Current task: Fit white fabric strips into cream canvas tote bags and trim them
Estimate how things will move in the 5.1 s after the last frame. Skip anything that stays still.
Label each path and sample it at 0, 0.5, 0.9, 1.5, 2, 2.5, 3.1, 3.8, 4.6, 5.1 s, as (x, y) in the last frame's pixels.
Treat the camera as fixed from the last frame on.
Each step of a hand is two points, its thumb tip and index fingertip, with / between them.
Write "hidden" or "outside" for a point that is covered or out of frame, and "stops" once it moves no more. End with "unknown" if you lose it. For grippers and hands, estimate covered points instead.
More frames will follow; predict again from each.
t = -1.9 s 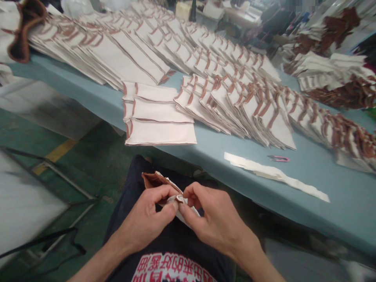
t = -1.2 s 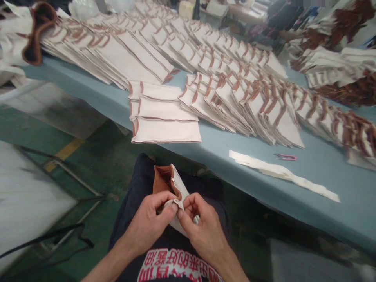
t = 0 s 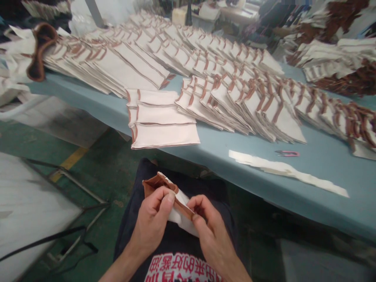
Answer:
cream canvas bag with brown lining: (178, 206) (177, 206) (168, 205) (167, 205) (168, 217) (164, 229) (170, 233) (172, 222) (198, 205) (210, 198)
left hand: (174, 194)/(174, 206) (177, 197)/(177, 205) (175, 201)/(168, 218) (175, 209)/(164, 231) (165, 205)/(160, 220) (163, 213)/(146, 232) (169, 213)/(154, 229) (174, 203)/(157, 218) unknown
right hand: (194, 213)/(188, 213) (186, 206)/(186, 216) (178, 212)/(180, 223) (175, 213)/(188, 228) (182, 207)/(180, 204) (163, 210)/(165, 214) (180, 202)/(176, 211) (183, 196)/(180, 202) (233, 166)/(231, 169) (235, 149)/(235, 153)

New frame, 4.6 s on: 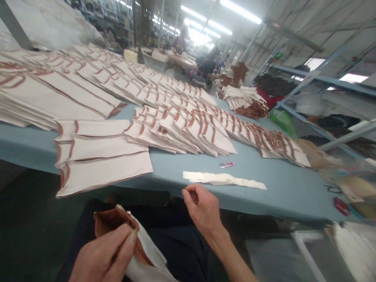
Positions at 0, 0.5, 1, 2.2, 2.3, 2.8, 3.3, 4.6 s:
cream canvas bag with brown lining: (145, 255) (161, 238) (167, 237) (170, 239) (169, 239) (166, 240) (168, 233) (162, 263)
white fabric strip: (223, 179) (223, 179) (225, 178) (226, 178) (226, 179) (207, 171) (228, 176) (181, 192)
right hand: (184, 191)/(184, 194) (188, 173)/(189, 176) (194, 173)/(193, 178) (197, 183)/(191, 177) (198, 183)/(191, 177) (211, 167)/(210, 174) (260, 169)/(263, 169) (199, 171)/(196, 177)

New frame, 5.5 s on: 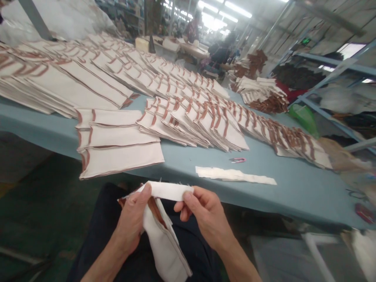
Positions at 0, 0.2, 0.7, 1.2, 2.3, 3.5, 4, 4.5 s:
cream canvas bag with brown lining: (162, 239) (158, 237) (167, 242) (167, 247) (162, 234) (184, 190) (183, 191) (183, 198)
white fabric strip: (169, 191) (171, 190) (169, 195) (171, 198) (159, 182) (177, 158) (174, 161) (175, 166)
white fabric strip: hidden hidden hidden hidden (202, 183) (214, 150) (230, 144) (239, 154)
left hand: (158, 186)/(160, 201) (157, 197)/(156, 211) (167, 196)/(172, 196) (169, 196)/(171, 198) (146, 181)/(144, 192) (169, 158)/(170, 169) (168, 157)/(169, 165) (171, 161)/(171, 166)
right hand: (182, 191)/(178, 207) (184, 186)/(184, 199) (173, 195)/(164, 209) (169, 199)/(159, 211) (210, 178)/(205, 191) (246, 139)/(250, 138) (248, 148)/(251, 146) (261, 153)/(265, 151)

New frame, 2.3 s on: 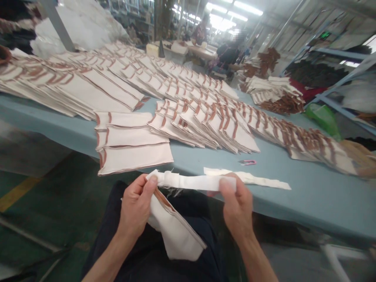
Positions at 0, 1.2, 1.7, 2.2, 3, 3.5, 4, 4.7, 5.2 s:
cream canvas bag with brown lining: (173, 230) (193, 190) (192, 191) (192, 197) (174, 225) (149, 214) (154, 216) (157, 248) (166, 247)
white fabric strip: (170, 180) (186, 158) (183, 160) (184, 165) (175, 190) (175, 191) (183, 193) (172, 207) (178, 212)
white fabric strip: (211, 183) (223, 151) (240, 145) (250, 155) (253, 158) stops
left hand: (158, 178)/(156, 189) (179, 158)/(179, 169) (177, 157)/(178, 164) (180, 161)/(180, 165) (176, 198)/(178, 203) (172, 238)/(179, 234) (182, 240)/(189, 237) (170, 214)/(175, 212) (173, 210)/(174, 225)
right hand: (220, 178)/(214, 190) (257, 140)/(262, 139) (259, 149)/(263, 147) (273, 155)/(278, 153) (187, 178)/(169, 188) (175, 178)/(173, 193) (183, 189)/(180, 200) (170, 205)/(175, 216) (173, 215)/(179, 218)

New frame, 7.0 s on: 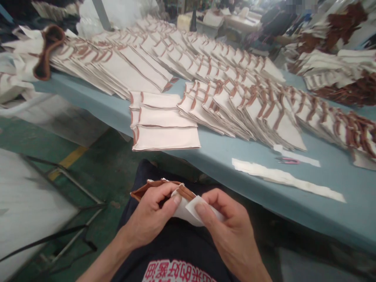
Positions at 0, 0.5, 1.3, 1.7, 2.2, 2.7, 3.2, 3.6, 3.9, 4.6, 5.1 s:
cream canvas bag with brown lining: (179, 204) (181, 199) (181, 202) (180, 200) (181, 197) (177, 198) (179, 200) (180, 208) (180, 212) (183, 219) (183, 218)
white fabric strip: (196, 208) (199, 195) (200, 193) (198, 191) (198, 193) (186, 198) (187, 201) (191, 221) (191, 223) (194, 247) (189, 247)
left hand: (180, 194)/(188, 200) (187, 186)/(198, 194) (182, 187)/(197, 190) (180, 187)/(192, 187) (183, 189)/(189, 196) (173, 194)/(180, 200) (176, 199)/(181, 210) (178, 200)/(180, 212) (183, 198)/(181, 210) (188, 205)/(190, 209) (177, 199)/(187, 206)
right hand: (194, 200)/(199, 215) (195, 190)/(201, 204) (194, 186)/(199, 202) (190, 184)/(197, 198) (189, 188)/(197, 201) (185, 191)/(193, 207) (185, 195)/(195, 208) (184, 192)/(190, 209) (189, 185)/(195, 204) (192, 204)/(208, 213) (196, 200)/(201, 212)

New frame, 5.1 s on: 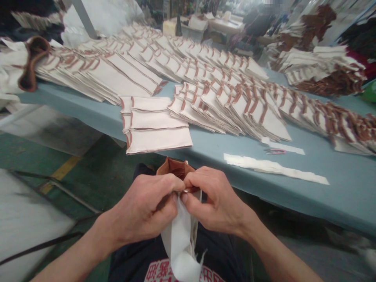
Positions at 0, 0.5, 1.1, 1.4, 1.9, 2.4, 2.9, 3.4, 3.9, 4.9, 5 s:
cream canvas bag with brown lining: (176, 211) (179, 211) (177, 212) (178, 214) (185, 213) (189, 213) (189, 213) (189, 216) (187, 216) (174, 225) (185, 232)
white fabric strip: (182, 237) (180, 238) (187, 241) (186, 242) (186, 246) (187, 246) (186, 246) (178, 245) (177, 246) (142, 264) (142, 251)
left hand: (170, 195)/(179, 200) (174, 203)/(188, 201) (180, 195)/(170, 208) (176, 195)/(161, 205) (180, 190)/(178, 203) (190, 194)/(167, 200) (202, 189)/(179, 206) (193, 198)/(166, 202) (195, 205)/(175, 212) (160, 218)/(125, 230) (159, 198)/(132, 215)
right hand: (187, 194)/(193, 204) (190, 200)/(190, 205) (200, 205)/(197, 214) (198, 203)/(196, 213) (198, 212)/(196, 217) (201, 204)/(196, 213) (201, 199)/(203, 211) (194, 205)/(201, 219) (194, 201)/(197, 215) (206, 201)/(206, 210) (216, 197)/(226, 205)

